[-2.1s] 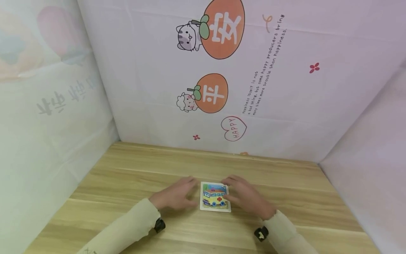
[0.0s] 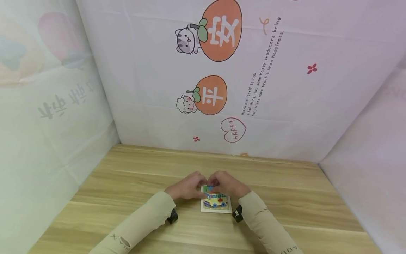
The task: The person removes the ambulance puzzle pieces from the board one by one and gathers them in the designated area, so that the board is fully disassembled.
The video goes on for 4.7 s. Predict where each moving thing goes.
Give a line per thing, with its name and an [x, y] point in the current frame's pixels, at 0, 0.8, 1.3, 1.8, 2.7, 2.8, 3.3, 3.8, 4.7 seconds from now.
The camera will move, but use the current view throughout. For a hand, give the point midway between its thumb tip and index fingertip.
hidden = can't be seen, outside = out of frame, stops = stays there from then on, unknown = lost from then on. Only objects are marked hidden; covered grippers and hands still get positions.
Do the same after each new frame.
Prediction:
green tree puzzle piece: [207, 188] [207, 189] [207, 189] [208, 187] [238, 181] [238, 181] [238, 182] hidden hidden
right hand: [213, 189] [214, 189] [212, 185] [215, 184] [244, 178] [244, 178] [244, 179] [231, 184] [220, 191]

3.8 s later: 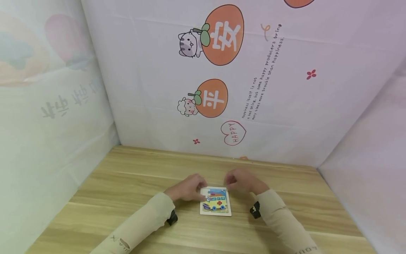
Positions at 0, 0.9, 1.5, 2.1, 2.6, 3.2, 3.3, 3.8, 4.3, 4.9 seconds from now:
blue puzzle piece with red siren: [214, 193] [214, 193] [214, 192] [215, 192] [215, 192] [215, 192] [215, 191] [214, 191] [216, 191] [242, 190]
right hand: [231, 186] [220, 194] [222, 192] [222, 193] [221, 194] [223, 192] [223, 192] [220, 188] [223, 188] [247, 187]

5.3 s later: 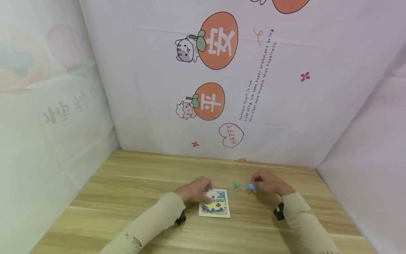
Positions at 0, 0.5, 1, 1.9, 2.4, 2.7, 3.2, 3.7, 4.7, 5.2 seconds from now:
light blue corner puzzle piece: [222, 195] [222, 195] [222, 195] [222, 195] [222, 195] [222, 195] [221, 194] [221, 194] [221, 194] [231, 193]
right hand: [257, 185] [256, 185] [254, 185] [227, 193] [227, 196] [227, 197] [228, 197] [227, 196] [227, 190] [237, 191]

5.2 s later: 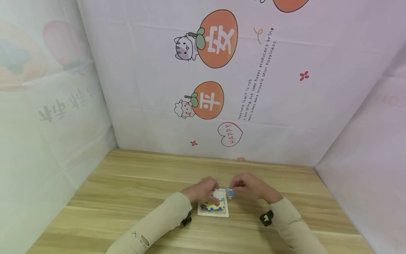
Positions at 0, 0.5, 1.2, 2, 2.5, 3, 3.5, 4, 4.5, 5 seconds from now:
light blue corner puzzle piece: [230, 193] [259, 189] [264, 188] stops
left hand: [223, 196] [223, 196] [223, 196] [224, 196] [222, 194] [211, 195] [209, 201] stops
right hand: [236, 190] [263, 186] [268, 186] [266, 185] [240, 184] [215, 195] [211, 203] [211, 202] [211, 200] [211, 196]

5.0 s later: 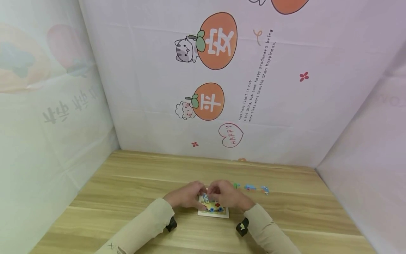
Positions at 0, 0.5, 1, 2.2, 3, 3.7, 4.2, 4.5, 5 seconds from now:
ambulance windshield puzzle piece: [206, 197] [220, 191] [239, 193] [239, 200] hidden hidden hidden [240, 202] [240, 202]
yellow puzzle piece with window: [213, 204] [213, 204] [213, 204] [213, 204] [213, 204] [213, 202] [214, 201] [217, 201] [241, 198]
right hand: [212, 197] [226, 190] [245, 192] [240, 196] [219, 202] [218, 201] [218, 195] [222, 194] [245, 191]

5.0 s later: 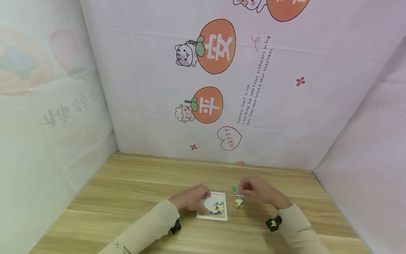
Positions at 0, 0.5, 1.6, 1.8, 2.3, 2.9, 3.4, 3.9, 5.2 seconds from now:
yellow puzzle piece with window: [239, 200] [254, 201] [251, 205] stops
red cross puzzle piece: [219, 206] [219, 206] [219, 206] [219, 206] [219, 206] [219, 206] [219, 205] [218, 203] [246, 200]
left hand: [214, 206] [214, 205] [214, 205] [214, 205] [214, 205] [217, 206] [223, 207] stops
right hand: [244, 193] [257, 194] [251, 198] [243, 198] [224, 204] [223, 207] [222, 206] [221, 201] [248, 194]

